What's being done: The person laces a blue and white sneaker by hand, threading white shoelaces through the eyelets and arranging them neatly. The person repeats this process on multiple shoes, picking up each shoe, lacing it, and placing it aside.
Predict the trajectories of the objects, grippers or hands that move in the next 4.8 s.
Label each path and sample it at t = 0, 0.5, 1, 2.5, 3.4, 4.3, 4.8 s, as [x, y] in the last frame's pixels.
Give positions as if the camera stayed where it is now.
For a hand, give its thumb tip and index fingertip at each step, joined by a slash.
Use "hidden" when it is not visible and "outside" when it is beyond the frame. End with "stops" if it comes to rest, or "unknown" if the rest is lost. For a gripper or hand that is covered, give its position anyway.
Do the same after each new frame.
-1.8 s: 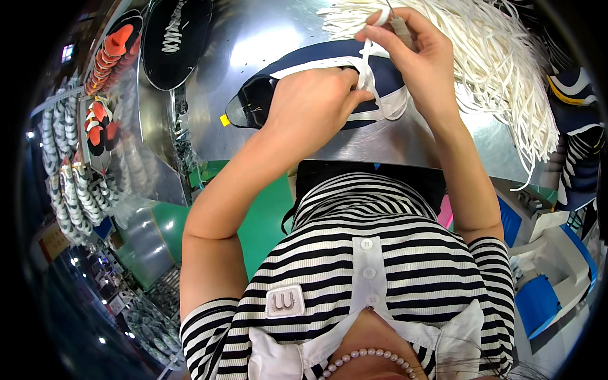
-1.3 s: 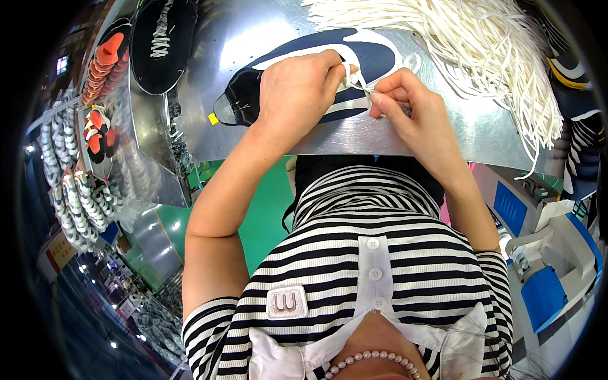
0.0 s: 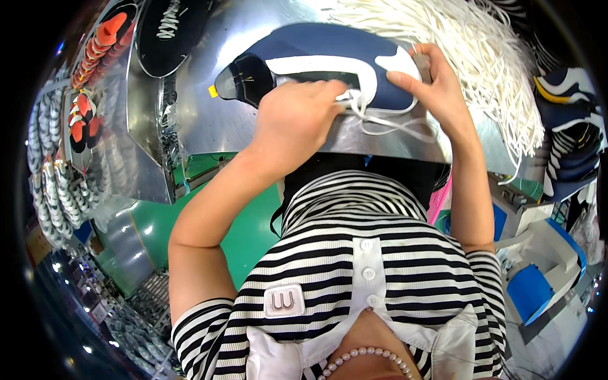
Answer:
navy and white sneaker upper: [323, 68] [315, 77] [323, 73] [362, 80] [321, 76] [327, 76] [338, 95]
white shoelace: [366, 110] [362, 126] [345, 109] [379, 95] [365, 116] [366, 106] [372, 84]
lacing hook tool: [418, 55] [417, 64] [423, 68] [423, 76] [375, 92] [388, 59] [393, 71]
left hand: [346, 115]/[347, 98] [339, 95]/[339, 99] [247, 62]/[247, 56] [355, 69]/[352, 58] [351, 83]/[345, 81] [352, 82]/[348, 88] [276, 89]/[295, 74]
right hand: [393, 71]/[411, 55] [383, 65]/[405, 53] [390, 67]/[408, 56] [409, 70]/[402, 59] [362, 93]/[372, 75] [384, 65]/[383, 63] [374, 55]/[379, 47]

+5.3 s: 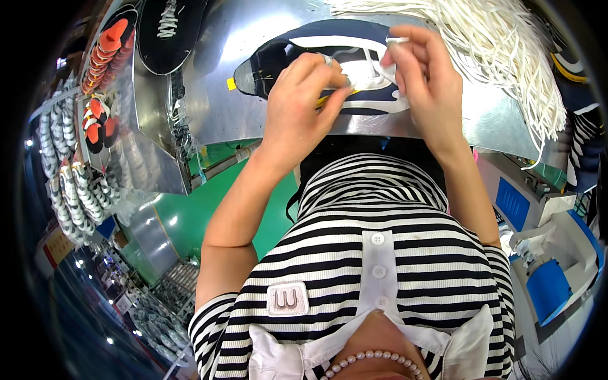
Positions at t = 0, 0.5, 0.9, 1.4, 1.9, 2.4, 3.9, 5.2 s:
navy and white sneaker upper: [334, 65] [330, 63] [329, 70] [326, 76] [312, 85] [315, 83] [330, 48] [332, 53]
white shoelace: [375, 68] [355, 66] [355, 75] [353, 84] [347, 87] [350, 90] [363, 49] [368, 50]
lacing hook tool: [404, 59] [376, 97] [398, 83] [377, 50] [358, 51] [369, 78] [418, 73] [405, 45]
left hand: [345, 91]/[336, 83] [349, 94]/[336, 82] [351, 107]/[336, 93] [353, 114]/[340, 102] [338, 76]/[311, 57] [331, 81]/[313, 61] [367, 82]/[352, 71] [364, 77]/[349, 63]
right hand: [391, 51]/[394, 38] [370, 98]/[377, 87] [381, 90]/[381, 78] [372, 53]/[360, 43] [338, 63]/[338, 58] [358, 80]/[362, 71] [393, 75]/[391, 70] [381, 47]/[387, 33]

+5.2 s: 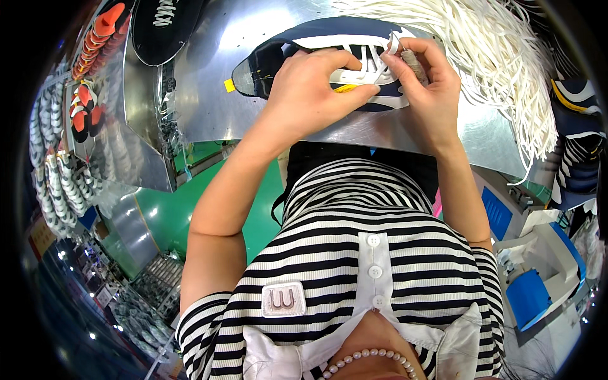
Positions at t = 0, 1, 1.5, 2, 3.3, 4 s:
navy and white sneaker upper: [334, 59] [339, 65] [330, 69] [336, 67] [327, 72] [319, 72]
white shoelace: [372, 61] [369, 77] [362, 103] [385, 81] [368, 84] [346, 97]
lacing hook tool: [410, 60] [409, 108] hidden hidden [397, 71] hidden
left hand: [364, 87]/[350, 71] [361, 100]/[355, 90] [346, 103]/[350, 99] [358, 110]/[356, 93] [353, 71]/[333, 46] [332, 75]/[332, 50]
right hand: [386, 59]/[393, 46] [405, 103]/[411, 92] [372, 89]/[370, 77] [466, 6]/outside [385, 73]/[388, 65] [359, 74]/[355, 52]

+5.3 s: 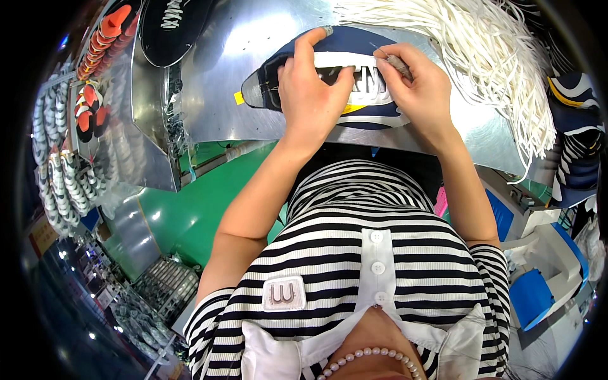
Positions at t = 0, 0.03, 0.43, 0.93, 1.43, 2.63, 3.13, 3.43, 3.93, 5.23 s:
navy and white sneaker upper: [337, 74] [337, 75] [342, 78] [342, 70] [340, 76] [333, 75] [348, 100] [346, 106] [254, 92] [178, 25]
white shoelace: [367, 82] [367, 82] [361, 85] [368, 71] [366, 81] [359, 74] [381, 110] [373, 113] hidden [175, 29]
lacing hook tool: [396, 64] [396, 64] [379, 79] [371, 108] [383, 113] [380, 111] [418, 76] [417, 72] [359, 58] [391, 29]
left hand: [347, 71]/[326, 38] [350, 72]/[329, 39] [357, 82]/[349, 52] [351, 50]/[338, 36] [343, 107]/[337, 91] [354, 112]/[349, 94] [362, 132]/[353, 119] [326, 144]/[326, 126] [198, 116]/[224, 76] outside
right hand: [380, 62]/[381, 53] [381, 62]/[382, 53] [370, 81]/[369, 71] [358, 115]/[358, 109] [359, 110]/[360, 113] [371, 109]/[379, 107] [397, 76]/[404, 66] [401, 71]/[408, 61] [350, 58]/[353, 47] [382, 24]/[386, 21]

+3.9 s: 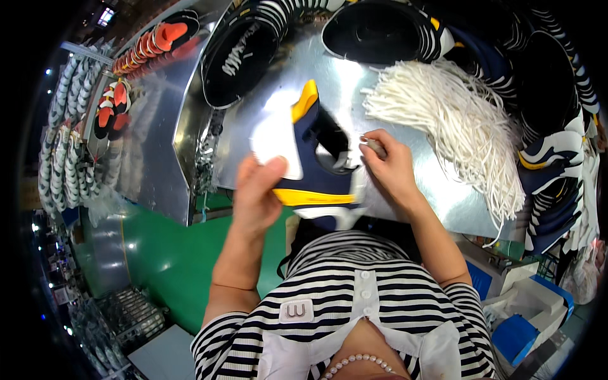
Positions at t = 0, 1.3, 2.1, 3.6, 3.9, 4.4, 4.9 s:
navy and white sneaker upper: [309, 160] [238, 78] stops
navy and white sneaker upper: [375, 33] [379, 65] [311, 94] [379, 156] [380, 158] [385, 166] [384, 163]
white shoelace: hidden hidden [423, 153] [389, 176] [389, 176] [391, 183] [385, 185]
lacing hook tool: [374, 146] [401, 124] [473, 111] [404, 169] [401, 173] [407, 191] [410, 173]
stack of nested sneaker uppers: [391, 34] [382, 54] [335, 85] stops
left hand: [266, 164]/[287, 140] [346, 46]/[353, 11] [279, 91]/[271, 80] [375, 129]/[386, 150] [388, 144]/[400, 158] [387, 154]/[391, 159] [389, 163]/[393, 160]
right hand: [368, 145]/[371, 137] [395, 120]/[398, 118] [456, 106]/[455, 97] [392, 164]/[388, 164] [390, 168]/[387, 169] [397, 186]/[398, 178] [408, 176]/[409, 169]

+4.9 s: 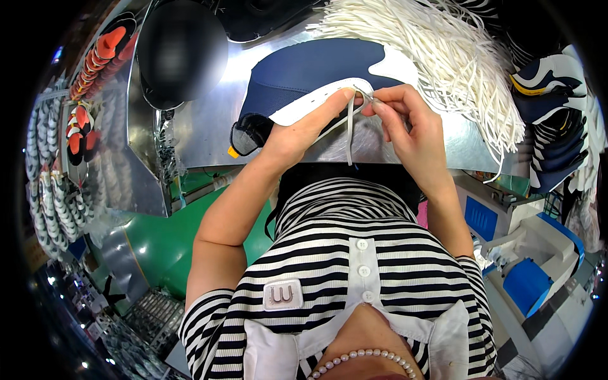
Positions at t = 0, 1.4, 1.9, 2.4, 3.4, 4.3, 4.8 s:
navy and white sneaker upper: [323, 93] [314, 66] [316, 98] [317, 93] [318, 98] [310, 104] [319, 97]
white shoelace: [350, 123] [357, 98] [368, 140] [355, 103] [349, 88] [354, 152] [348, 134]
lacing hook tool: [378, 104] [375, 144] [403, 108] [374, 75] hidden [408, 93] [412, 96]
left hand: [348, 96]/[354, 92] [323, 94]/[317, 78] [324, 118]/[319, 104] [348, 111]/[337, 106] [333, 119]/[341, 106] [344, 123]/[342, 125] [289, 88]/[287, 86]
right hand: [376, 108]/[377, 100] [358, 153]/[364, 154] [376, 112]/[374, 106] [353, 76]/[358, 64] [347, 119]/[360, 113] [376, 97]/[394, 83] [382, 94]/[396, 83]

